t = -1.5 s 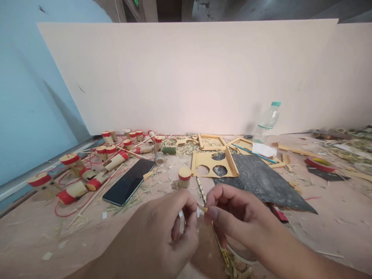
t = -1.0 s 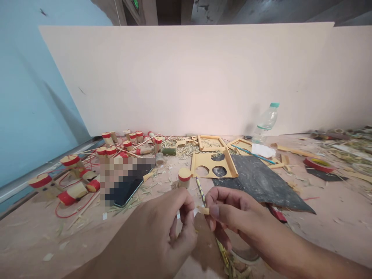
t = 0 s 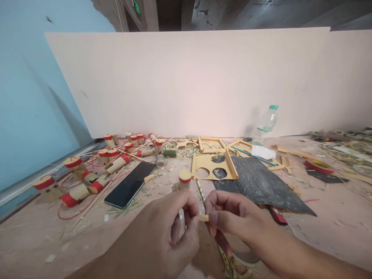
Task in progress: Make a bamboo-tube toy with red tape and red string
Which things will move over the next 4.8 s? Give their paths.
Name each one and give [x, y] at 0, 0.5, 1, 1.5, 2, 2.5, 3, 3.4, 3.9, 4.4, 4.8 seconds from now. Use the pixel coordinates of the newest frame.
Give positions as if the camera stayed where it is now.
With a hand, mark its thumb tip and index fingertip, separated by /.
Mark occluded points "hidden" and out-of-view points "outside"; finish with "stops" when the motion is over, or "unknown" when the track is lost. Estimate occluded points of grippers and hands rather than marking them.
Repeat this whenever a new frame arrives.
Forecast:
bamboo tube with red tape and tan cap: [184, 180] [184, 180] [184, 180] [184, 180] [184, 180] [184, 173] [199, 185] [201, 191] [199, 193] [195, 192] [195, 195]
small tan strip: [203, 218] [204, 216] [201, 213] [204, 210] [205, 201] [206, 193] [208, 185] [205, 189] [206, 192] [204, 189] [203, 191]
left hand: [195, 221]/[195, 225] [195, 216]/[196, 226] [194, 212]/[194, 222] [203, 213]/[193, 222] [174, 171]/[178, 174] [190, 176]/[192, 170] [194, 175]/[199, 176] [197, 183]/[205, 181] [200, 188]/[201, 188] [199, 184]/[197, 186] [199, 184]/[199, 186]
right hand: [202, 219]/[209, 222] [204, 220]/[210, 224] [202, 214]/[207, 216] [208, 211]/[203, 217] [205, 191]/[207, 201] [207, 180]/[212, 189] [211, 181]/[214, 190] [206, 188]/[214, 198] [207, 191]/[215, 203] [209, 185]/[213, 195] [208, 185]/[203, 189]

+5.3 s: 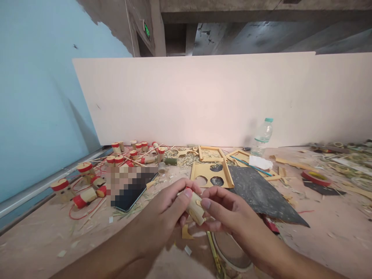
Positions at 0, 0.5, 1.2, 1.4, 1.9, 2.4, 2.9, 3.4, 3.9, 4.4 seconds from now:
bamboo tube with red tape and tan cap: [194, 207] [196, 213] [199, 198] [199, 199] [197, 195] [197, 197] [196, 203] [195, 202] [188, 202] [192, 203]
left hand: [197, 186]/[203, 198] [198, 189]/[207, 187] [197, 196]/[203, 175] [198, 199]/[203, 178] [193, 191]/[196, 173] [194, 196]/[198, 174] [198, 193]/[204, 179] [197, 194]/[201, 178] [187, 204]/[201, 194] [194, 201]/[201, 187]
right hand: [199, 197]/[199, 204] [197, 202]/[202, 211] [206, 196]/[195, 177] [203, 197]/[194, 181] [200, 205]/[191, 176] [202, 201]/[193, 175] [199, 202]/[188, 182] [198, 203]/[193, 183] [205, 194]/[196, 190] [198, 208]/[192, 197]

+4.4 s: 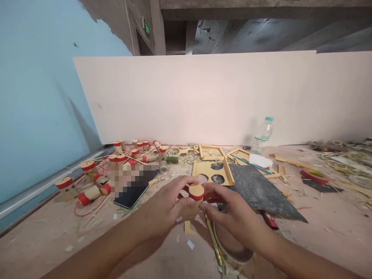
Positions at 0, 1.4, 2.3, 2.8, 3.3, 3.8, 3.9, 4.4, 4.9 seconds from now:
bamboo tube with red tape and tan cap: [194, 200] [188, 191] [190, 194] [193, 197] [198, 211] [200, 213] stops
thin bamboo pick: hidden hidden hidden hidden [209, 192] [208, 199] stops
left hand: [196, 198]/[203, 185] [195, 187]/[191, 182] [196, 190]/[194, 186] [201, 195]/[199, 190] [202, 226]/[206, 210] [200, 226]/[207, 214] [200, 226]/[207, 215] [200, 227]/[206, 215] [198, 224]/[204, 214]

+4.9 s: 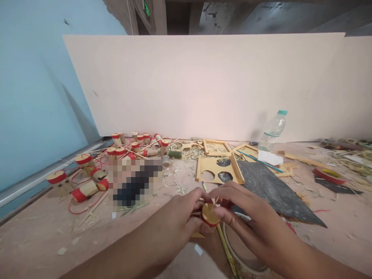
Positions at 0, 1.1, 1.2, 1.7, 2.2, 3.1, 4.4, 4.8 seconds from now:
left hand: [207, 227]/[213, 217] [219, 231]/[207, 220] [219, 231]/[207, 220] [185, 200]/[188, 190] [139, 179]/[138, 173] [129, 178]/[126, 176] [175, 220]/[177, 185] [140, 178]/[137, 173]
right hand: [214, 206]/[208, 211] [213, 207]/[211, 222] [217, 204]/[214, 219] [221, 215]/[215, 229] [218, 208]/[215, 222] [215, 241]/[213, 258] [219, 196]/[217, 212] [217, 196]/[219, 214]

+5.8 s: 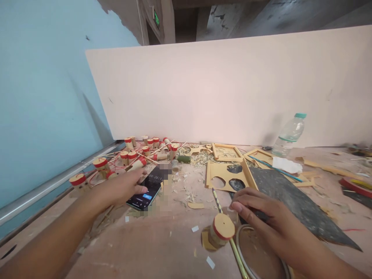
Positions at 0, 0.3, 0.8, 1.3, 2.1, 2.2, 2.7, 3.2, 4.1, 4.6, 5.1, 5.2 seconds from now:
left hand: [147, 187]/[148, 178] [152, 173]/[154, 170] [154, 173]/[161, 172] [150, 178]/[158, 174] [156, 175]/[154, 169] [157, 177]/[155, 170] [155, 173]/[154, 167] [231, 252]/[213, 196] [234, 251]/[233, 223] [230, 243]/[234, 221] [238, 249]/[234, 224] [238, 249]/[234, 224]
right hand: [233, 203]/[234, 221] [232, 207]/[233, 226] [233, 209]/[232, 227] [232, 210]/[233, 228] [233, 211]/[233, 228] [234, 210]/[234, 228] [234, 211]/[232, 227] [233, 199]/[234, 214] [242, 211]/[234, 222] [242, 217]/[232, 225] [239, 215]/[233, 228] [239, 216]/[232, 228]

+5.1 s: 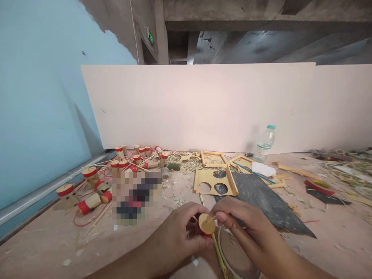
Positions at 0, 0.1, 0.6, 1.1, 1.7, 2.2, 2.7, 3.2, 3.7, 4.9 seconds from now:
bamboo tube with red tape and tan cap: [206, 226] [206, 225] [204, 223] [204, 224] [198, 213] [194, 206] [191, 205] [188, 201] [187, 206] hidden
thin bamboo pick: [212, 219] [212, 218] [209, 216] [206, 214] [294, 235] [355, 249] [312, 228] [263, 203] [215, 210] [206, 215]
left hand: [218, 246]/[216, 224] [218, 245]/[216, 224] [218, 243]/[214, 224] [216, 240]/[214, 219] [208, 219]/[202, 200] [199, 201]/[200, 196] [197, 202]/[195, 196] [191, 201]/[193, 195] [196, 208]/[199, 201] [202, 215]/[202, 228]
right hand: [218, 213]/[213, 226] [218, 214]/[213, 226] [207, 217]/[204, 235] [212, 208]/[206, 220] [297, 200]/[291, 197] [331, 225]/[328, 225] [317, 211]/[310, 206] [256, 193]/[265, 198] [209, 204]/[220, 206] [213, 218]/[206, 226]

